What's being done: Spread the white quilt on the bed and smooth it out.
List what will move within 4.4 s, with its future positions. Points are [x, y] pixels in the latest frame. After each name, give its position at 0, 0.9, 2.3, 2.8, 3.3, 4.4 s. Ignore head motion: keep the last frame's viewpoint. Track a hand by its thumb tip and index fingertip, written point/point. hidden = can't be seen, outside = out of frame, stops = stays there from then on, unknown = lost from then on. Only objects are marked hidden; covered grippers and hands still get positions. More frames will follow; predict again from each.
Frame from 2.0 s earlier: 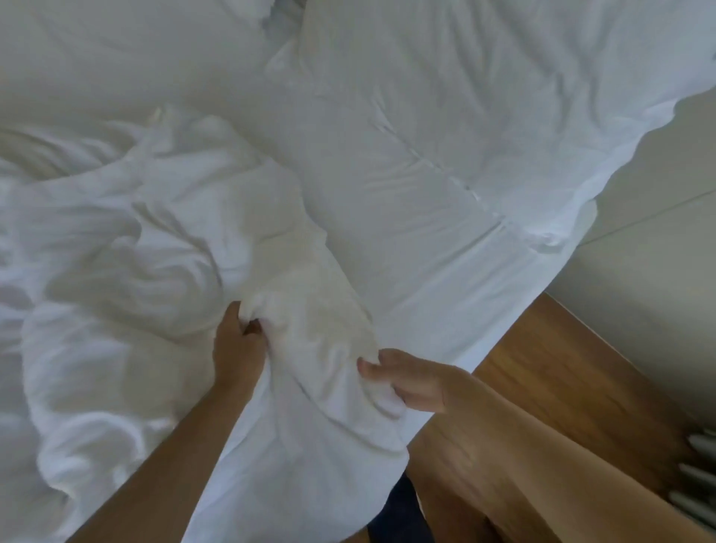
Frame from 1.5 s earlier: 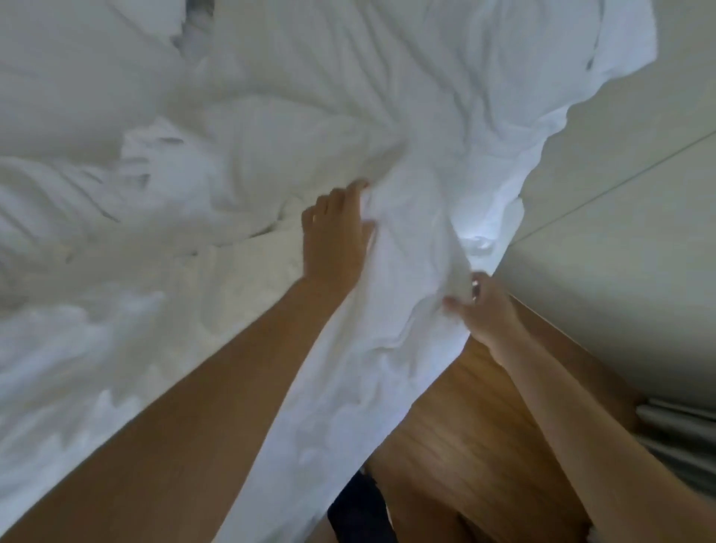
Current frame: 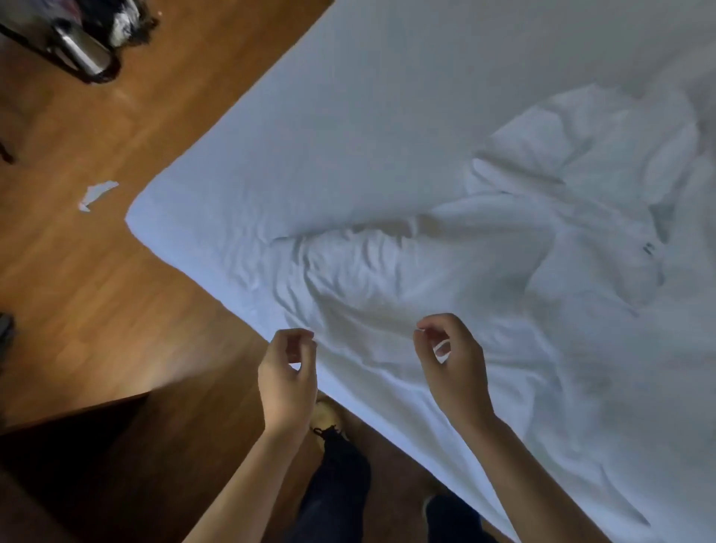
white quilt: [582, 302] [416, 242] [283, 133] [347, 171] [392, 38] [463, 161]
left hand: [303, 338]/[313, 335] [204, 215]/[207, 211] [175, 132]/[166, 155] [265, 99]/[275, 108] [210, 23]/[205, 32] [422, 38]/[410, 69]
right hand: [418, 336]/[418, 332] [292, 286]/[290, 262] [113, 141]/[135, 171] [166, 137]/[179, 179] [277, 76]/[301, 89] [326, 18]/[361, 65]

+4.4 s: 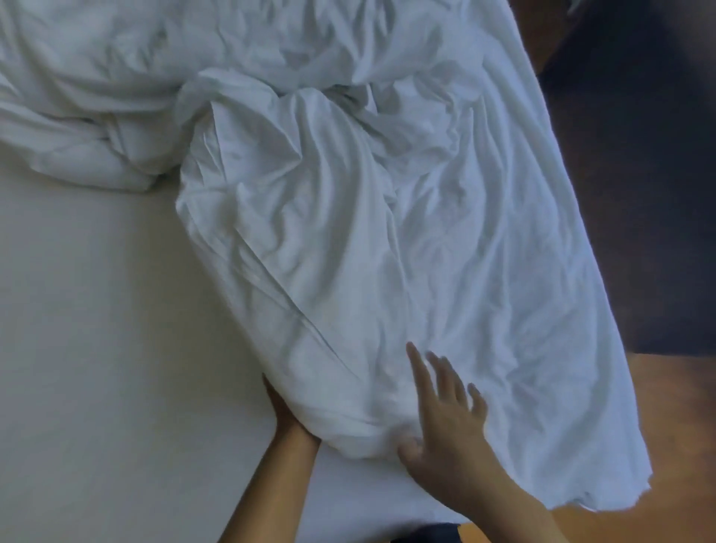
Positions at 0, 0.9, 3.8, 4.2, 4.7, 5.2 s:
white quilt: [392, 190] [309, 175] [151, 246] [112, 292] outside outside
left hand: [279, 362]/[304, 356] [187, 248]/[189, 254] outside outside outside outside
right hand: [406, 438]/[415, 342] [293, 485]/[278, 417] outside outside outside outside

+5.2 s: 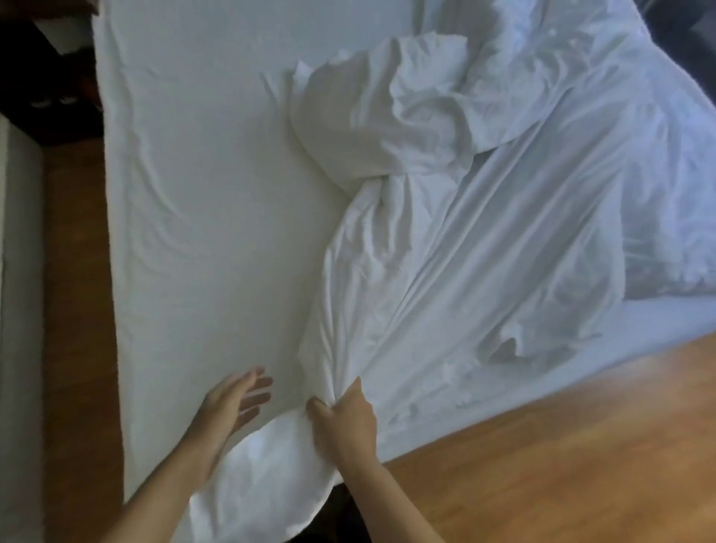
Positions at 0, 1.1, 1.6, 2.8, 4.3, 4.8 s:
white quilt: [481, 202] [322, 250] [325, 270] [376, 161] outside outside
left hand: [252, 379]/[265, 378] [88, 366]/[97, 362] [132, 354]/[126, 314] [166, 120]/[175, 115] outside outside
right hand: [313, 398]/[338, 382] [85, 492]/[158, 453] [154, 411]/[179, 407] [252, 158]/[259, 186] outside outside/[152, 25]

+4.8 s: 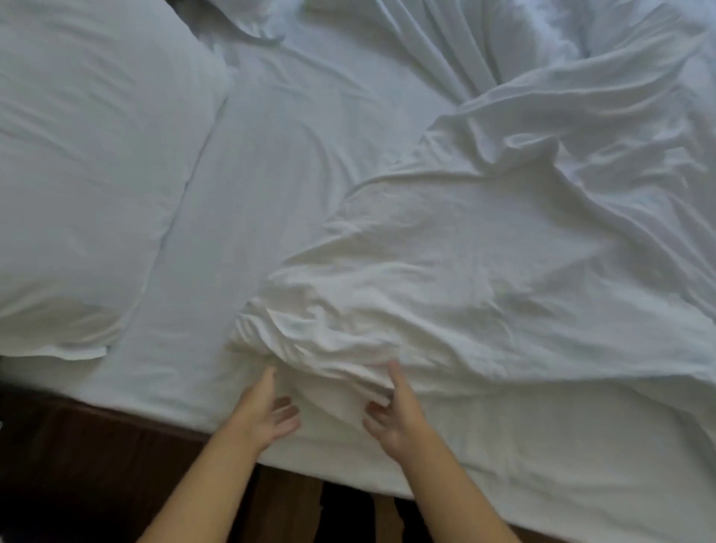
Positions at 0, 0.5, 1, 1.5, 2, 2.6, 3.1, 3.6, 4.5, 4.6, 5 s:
white quilt: [548, 224] [528, 210] [557, 220] [506, 220] [521, 229] [467, 201] [481, 203] [364, 214] [375, 226] [353, 241] [378, 247]
left hand: [285, 366]/[291, 386] [343, 351]/[345, 344] [261, 263]/[282, 264] [107, 252]/[119, 250] [255, 335]/[234, 343] [281, 418]/[272, 400] [240, 395]/[244, 384] [153, 409]/[161, 411] unknown
right hand: [381, 354]/[372, 376] [501, 285]/[490, 300] [539, 361]/[530, 375] [394, 329]/[382, 326] [472, 413]/[510, 429] [275, 306]/[317, 299] [370, 275]/[394, 267] [154, 208]/[188, 211] [171, 226]/[165, 229] [137, 220]/[118, 215] [345, 439]/[351, 357]

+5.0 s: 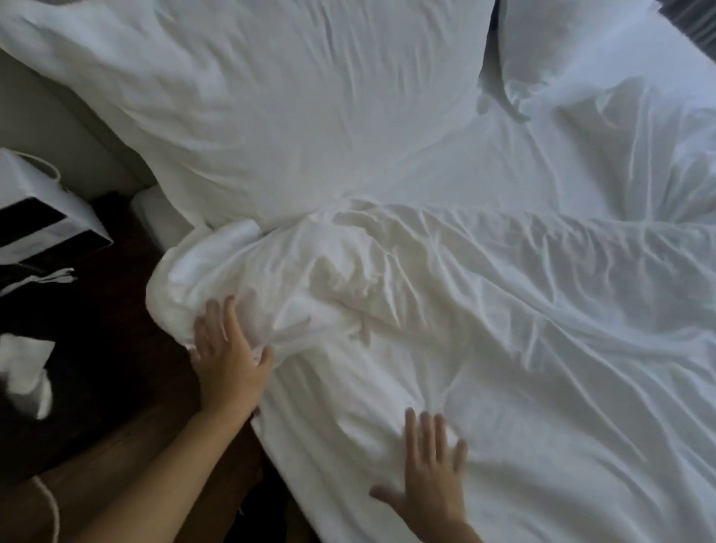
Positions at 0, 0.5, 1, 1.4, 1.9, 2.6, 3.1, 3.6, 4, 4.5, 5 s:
white quilt: [515, 358] [528, 366] [593, 426] [647, 493] outside outside outside outside outside outside outside
left hand: [271, 350]/[231, 302] [370, 429]/[368, 455] [350, 520]/[341, 538] outside outside outside outside outside outside outside outside
right hand: [365, 501]/[410, 425] outside/[467, 538] outside outside outside outside outside outside outside outside outside

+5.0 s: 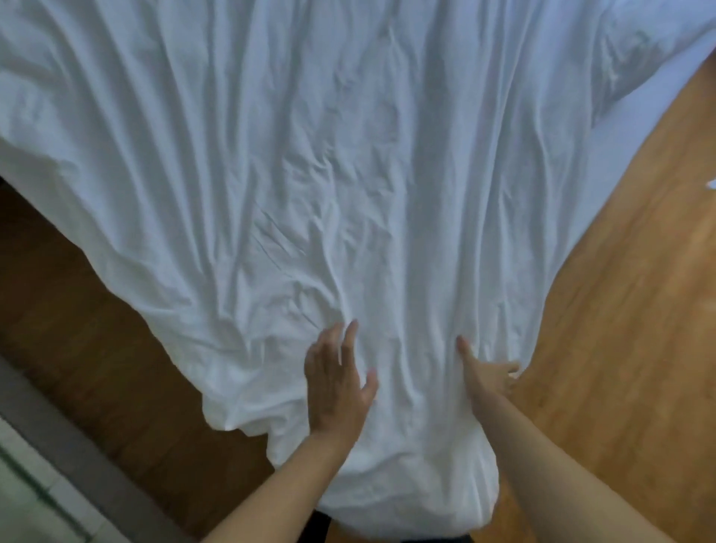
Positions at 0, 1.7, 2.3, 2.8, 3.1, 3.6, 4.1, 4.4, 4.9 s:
white quilt: [336, 190] [336, 190] [336, 190] [336, 190] [336, 190] [336, 190] [336, 190] [356, 170] [402, 182]
left hand: [374, 371]/[349, 323] [362, 467]/[326, 483] unknown
right hand: [459, 338]/[518, 367] [420, 458]/[407, 405] unknown

